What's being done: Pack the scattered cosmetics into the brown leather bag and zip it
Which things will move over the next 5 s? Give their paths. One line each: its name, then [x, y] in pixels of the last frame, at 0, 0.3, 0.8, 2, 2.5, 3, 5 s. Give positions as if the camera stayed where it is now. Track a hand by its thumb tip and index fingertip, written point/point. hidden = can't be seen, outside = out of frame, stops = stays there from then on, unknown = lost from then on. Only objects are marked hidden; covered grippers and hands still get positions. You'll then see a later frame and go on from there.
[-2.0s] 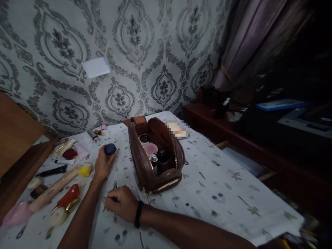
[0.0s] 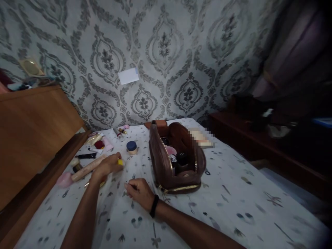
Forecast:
round pink jar: [64, 181] [64, 181] [64, 181] hidden hidden [95, 144] hidden
left hand: [122, 165]/[121, 161] [128, 162]/[127, 157] [128, 164]/[128, 158] [74, 172]/[73, 170] unknown

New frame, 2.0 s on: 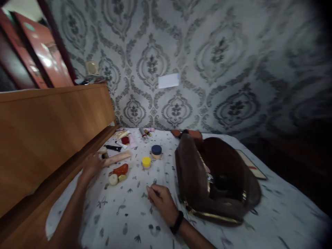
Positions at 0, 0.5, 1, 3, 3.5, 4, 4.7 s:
round pink jar: hidden hidden [129, 139] hidden hidden hidden [199, 150]

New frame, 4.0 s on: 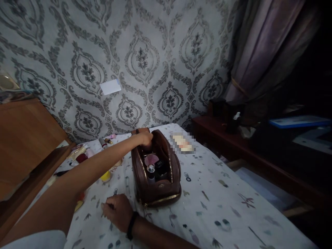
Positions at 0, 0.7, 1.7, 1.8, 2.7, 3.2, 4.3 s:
left hand: [153, 146]/[151, 142] [137, 135]/[141, 135] [103, 179]/[108, 178] [103, 181]/[109, 179] [108, 182]/[111, 179] [107, 180]/[112, 178] [104, 177]/[109, 175]

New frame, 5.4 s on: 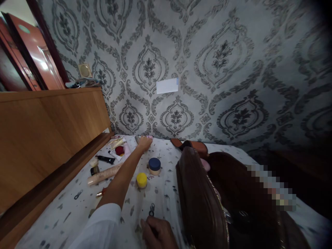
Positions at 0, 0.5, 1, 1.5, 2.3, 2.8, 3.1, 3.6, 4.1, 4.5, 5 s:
small gold and black bottle: hidden [146, 169] [148, 202] [148, 206] [147, 206] [146, 206] [147, 206] [147, 208] [147, 208] [148, 210] [150, 204]
left hand: [154, 144]/[152, 140] [143, 161]/[143, 163] [145, 192]/[150, 187] [145, 191]/[142, 195] [145, 190]/[138, 198] [142, 185]/[136, 197] [144, 191]/[144, 191] [145, 193]/[146, 191] [147, 196]/[143, 196] [146, 199]/[143, 197] [148, 211]/[151, 197]
right hand: [141, 220]/[147, 240] [147, 212]/[145, 206] [148, 212]/[147, 214] [145, 214]/[147, 212] [144, 215]/[147, 212] [144, 215]/[146, 212] [145, 215]/[146, 212] [145, 215]/[146, 213] [145, 214]/[146, 213] [146, 215]/[146, 214] [151, 210]/[149, 211]

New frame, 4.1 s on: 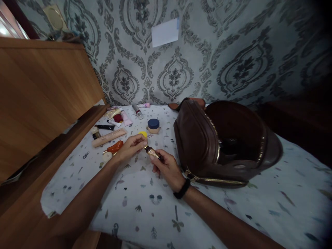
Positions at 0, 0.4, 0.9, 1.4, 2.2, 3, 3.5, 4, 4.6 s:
small gold and black bottle: [151, 151] [152, 151] [153, 147] [150, 147] [155, 149] [156, 151] [159, 150] [225, 96] [217, 102]
left hand: [150, 142]/[146, 145] [149, 143]/[146, 145] [152, 151]/[153, 144] [153, 152]/[152, 147] [153, 151]/[153, 146] [155, 149]/[154, 146] [154, 147]/[153, 148] [152, 144]/[154, 150] [158, 150]/[157, 157]
right hand: [149, 155]/[150, 157] [150, 154]/[150, 157] [155, 150]/[152, 154] [155, 151]/[158, 152] [162, 145]/[163, 149] [164, 148]/[167, 153] [164, 149]/[166, 153] [252, 76]/[238, 87] [214, 105]/[214, 102]

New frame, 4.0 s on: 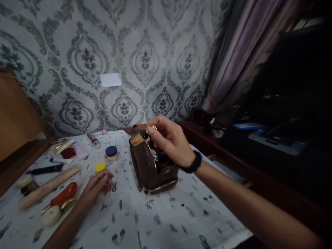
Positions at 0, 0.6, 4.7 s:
small gold and black bottle: [142, 136] [151, 128] hidden
left hand: [109, 174]/[113, 178] [116, 177]/[117, 184] [117, 182]/[116, 187]
right hand: [148, 128]/[147, 130] [150, 130]/[150, 128] [108, 184]/[112, 190]

